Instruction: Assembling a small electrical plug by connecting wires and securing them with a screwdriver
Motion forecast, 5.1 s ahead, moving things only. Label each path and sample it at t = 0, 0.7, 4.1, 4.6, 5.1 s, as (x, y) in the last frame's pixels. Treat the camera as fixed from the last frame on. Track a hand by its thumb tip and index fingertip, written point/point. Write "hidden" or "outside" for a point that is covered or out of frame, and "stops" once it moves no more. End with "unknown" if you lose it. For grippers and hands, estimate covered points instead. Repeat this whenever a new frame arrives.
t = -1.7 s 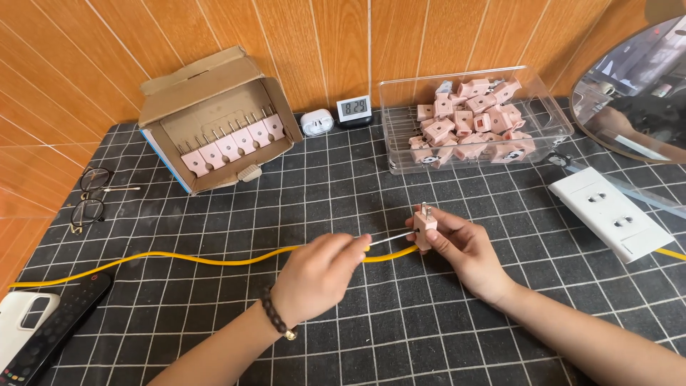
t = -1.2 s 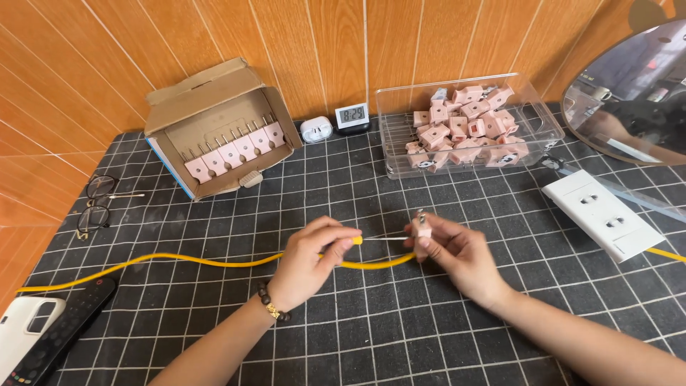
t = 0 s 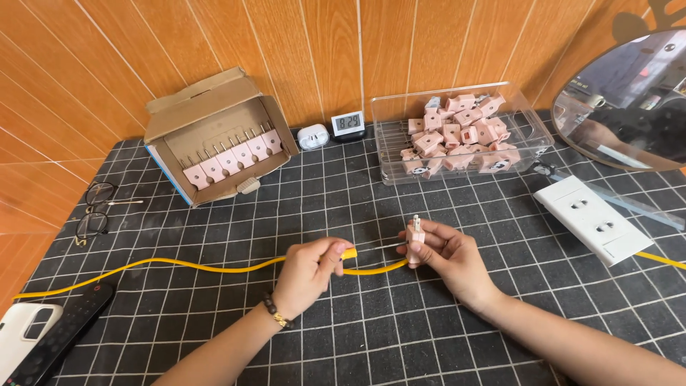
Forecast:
yellow-handled screwdriver: (352, 252) (352, 253) (351, 248) (350, 257) (358, 310)
pink ribbed plug half: (418, 244) (417, 244) (479, 227) stops
pink plug cover half: (413, 246) (412, 245) (460, 213) stops
left hand: (341, 243)/(351, 245) (343, 248)/(354, 244) (342, 251)/(354, 243) (353, 263)/(359, 246) (373, 285)/(367, 282)

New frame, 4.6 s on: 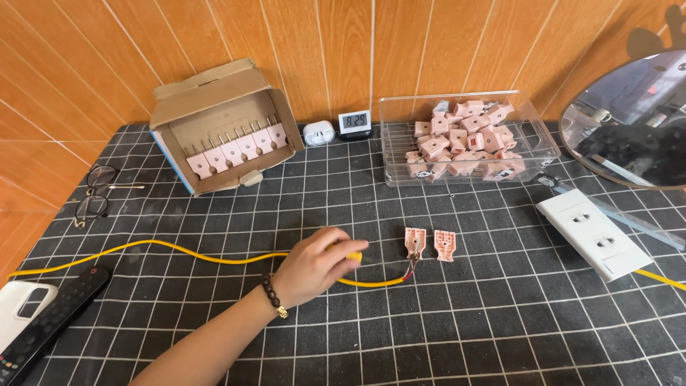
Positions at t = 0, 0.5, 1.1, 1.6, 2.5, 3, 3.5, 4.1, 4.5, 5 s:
yellow-handled screwdriver: (356, 256) (361, 309) (354, 297) (355, 301) (366, 319) (342, 247) (356, 238) (361, 248) (373, 296) (374, 301)
yellow cable: (223, 262) (225, 261) (226, 268) (231, 269) stops
metal plug prong: (411, 254) (411, 254) (409, 225) (411, 228) (414, 245) (421, 231) (420, 230) (421, 236) (421, 235) (398, 242)
metal plug prong: (418, 254) (418, 254) (413, 225) (415, 228) (420, 242) (423, 236) (425, 239) (428, 243) (428, 245) (423, 235)
left hand: (359, 263)/(366, 246) (377, 286)/(371, 283) (370, 268)/(367, 267) (372, 270)/(369, 269) (385, 296)/(381, 290) (354, 247)/(353, 238) (349, 244)/(357, 226) (356, 256)/(364, 244) (363, 290)/(367, 279) (372, 292)/(369, 282)

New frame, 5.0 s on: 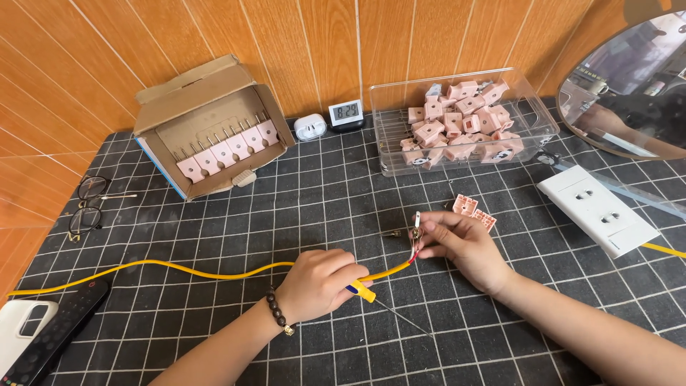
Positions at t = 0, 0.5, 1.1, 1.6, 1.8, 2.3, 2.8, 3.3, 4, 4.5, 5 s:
yellow-handled screwdriver: (370, 296) (359, 260) (353, 249) (351, 252) (355, 246) (350, 250) (367, 297) (353, 266) (366, 346) (357, 319) (342, 271)
yellow cable: (220, 277) (219, 278) (220, 277) (221, 276) (222, 273) (217, 275) (218, 273) (208, 262) (204, 240) stops
metal plug prong: (417, 224) (423, 228) (421, 233) (416, 240) (420, 235) (417, 237) (423, 227) (413, 239) (394, 313) (380, 282) (351, 244)
left hand: (368, 287)/(363, 278) (360, 271)/(358, 251) (348, 251)/(356, 242) (345, 249)/(351, 242) (347, 248)/(359, 238) (343, 243)/(352, 234) (369, 285)/(363, 272) (348, 250)/(348, 245) (385, 304)/(391, 296) (370, 278)/(372, 277) (347, 249)/(344, 248)
right hand: (428, 229)/(415, 218) (424, 229)/(416, 230) (422, 232)/(415, 235) (415, 241)/(413, 241) (419, 234)/(417, 236) (416, 236)/(414, 236) (426, 230)/(422, 227) (421, 236)/(420, 235) (395, 311)/(385, 313) (407, 297)/(397, 271) (484, 232)/(493, 235)

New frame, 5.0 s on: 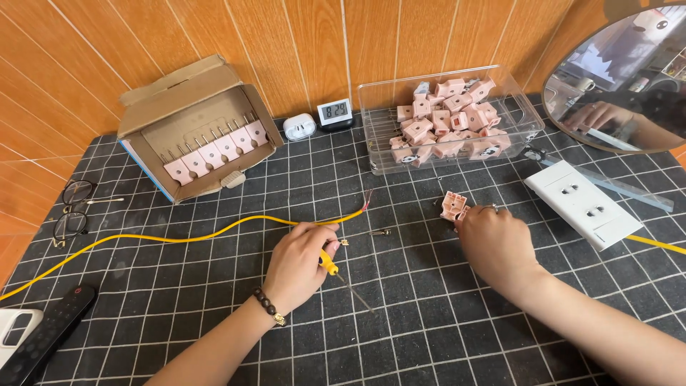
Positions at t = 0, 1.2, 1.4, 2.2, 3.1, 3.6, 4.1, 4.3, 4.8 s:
yellow-handled screwdriver: (333, 269) (352, 326) (359, 334) (367, 334) (353, 244) (350, 244) (356, 260) stops
pink ribbed plug half: (463, 216) (394, 288) (387, 302) (390, 302) (415, 234) (417, 232) (413, 237) stops
metal plug prong: (342, 242) (380, 287) (383, 292) (385, 293) (414, 224) (414, 220) (410, 225) stops
left hand: (338, 248)/(335, 246) (367, 286)/(375, 280) (369, 289)/(379, 285) (365, 287)/(377, 286) (343, 255)/(350, 232) (344, 259)/(347, 242) (352, 271)/(352, 258) (352, 271)/(351, 256) (351, 267)/(362, 261)
right hand: (474, 227)/(482, 230) (389, 291)/(387, 299) (384, 306)/(376, 311) (381, 307)/(383, 319) (409, 236)/(402, 227) (411, 237)/(405, 223) (411, 242)/(406, 225) stops

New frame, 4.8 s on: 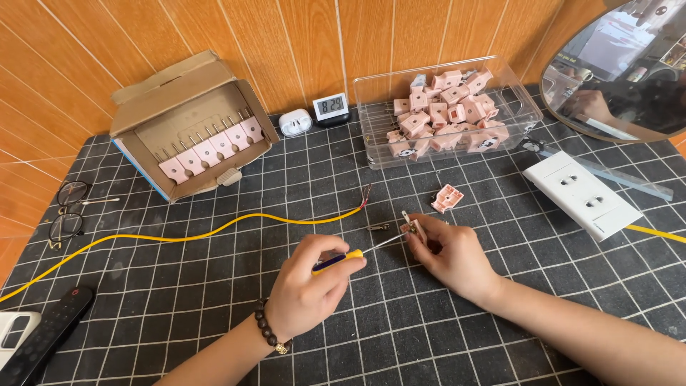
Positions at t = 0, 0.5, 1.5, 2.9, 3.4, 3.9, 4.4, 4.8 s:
yellow-handled screwdriver: (356, 255) (354, 256) (359, 260) (326, 244) (330, 268) (347, 291) (334, 269) (340, 235)
pink ribbed plug half: (415, 232) (414, 234) (415, 236) (405, 257) (398, 257) (392, 288) (401, 254) (414, 230)
metal plug prong: (379, 227) (379, 227) (379, 227) (365, 248) (369, 265) (377, 283) (389, 239) (407, 216)
metal plug prong: (408, 221) (406, 224) (407, 226) (402, 236) (394, 238) (379, 272) (397, 234) (415, 214)
left hand: (350, 263)/(361, 257) (352, 266)/(352, 247) (357, 273)/(365, 262) (350, 245)/(357, 248) (355, 268)/(360, 259) (360, 283)/(370, 279) (357, 272)/(356, 244) (338, 250)/(338, 235)
right hand: (410, 239)/(409, 220) (410, 241)/(406, 222) (410, 243)/(406, 224) (404, 243)/(376, 245) (396, 255)/(387, 266) (387, 287)/(386, 302) (397, 256)/(386, 260) (409, 229)/(404, 240)

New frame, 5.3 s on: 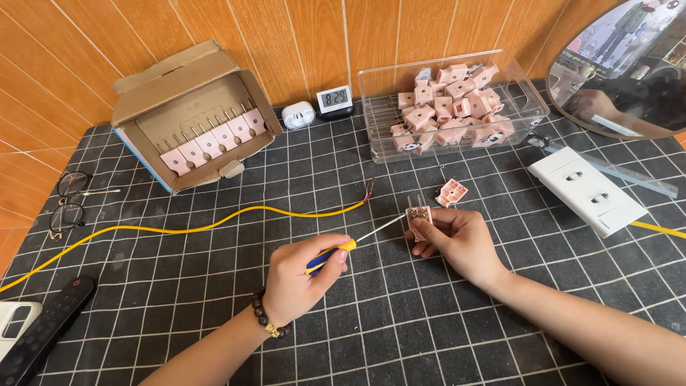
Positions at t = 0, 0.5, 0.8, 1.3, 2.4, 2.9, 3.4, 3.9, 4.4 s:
yellow-handled screwdriver: (349, 246) (353, 249) (355, 251) (356, 250) (340, 233) stops
pink ribbed plug half: (420, 223) (417, 225) (418, 225) (418, 228) (464, 172) (430, 200) (416, 238) stops
pink plug cover half: (451, 193) (451, 193) (451, 193) (451, 193) (451, 193) (431, 225) (390, 276) (380, 294) (366, 264)
metal plug prong: (412, 209) (408, 213) (407, 211) (407, 214) (452, 164) (421, 197) (406, 227) (406, 224) (408, 218)
metal plug prong: (421, 208) (417, 210) (416, 210) (415, 212) (461, 161) (428, 194) (413, 223) (415, 220) (416, 216)
left hand: (342, 254)/(348, 243) (348, 256)/(353, 243) (353, 259)/(356, 245) (355, 259)/(357, 244) (338, 243)/(352, 235) (341, 247)/(352, 237) (375, 313)/(387, 296) (379, 324)/(385, 288) (374, 287)/(370, 250)
right hand: (415, 222)/(409, 232) (413, 226)/(407, 235) (413, 228)/(408, 235) (414, 229)/(406, 224) (458, 179)/(463, 176) (427, 223)/(429, 219) (411, 236)/(400, 242) (409, 229)/(403, 243) (416, 236)/(401, 241)

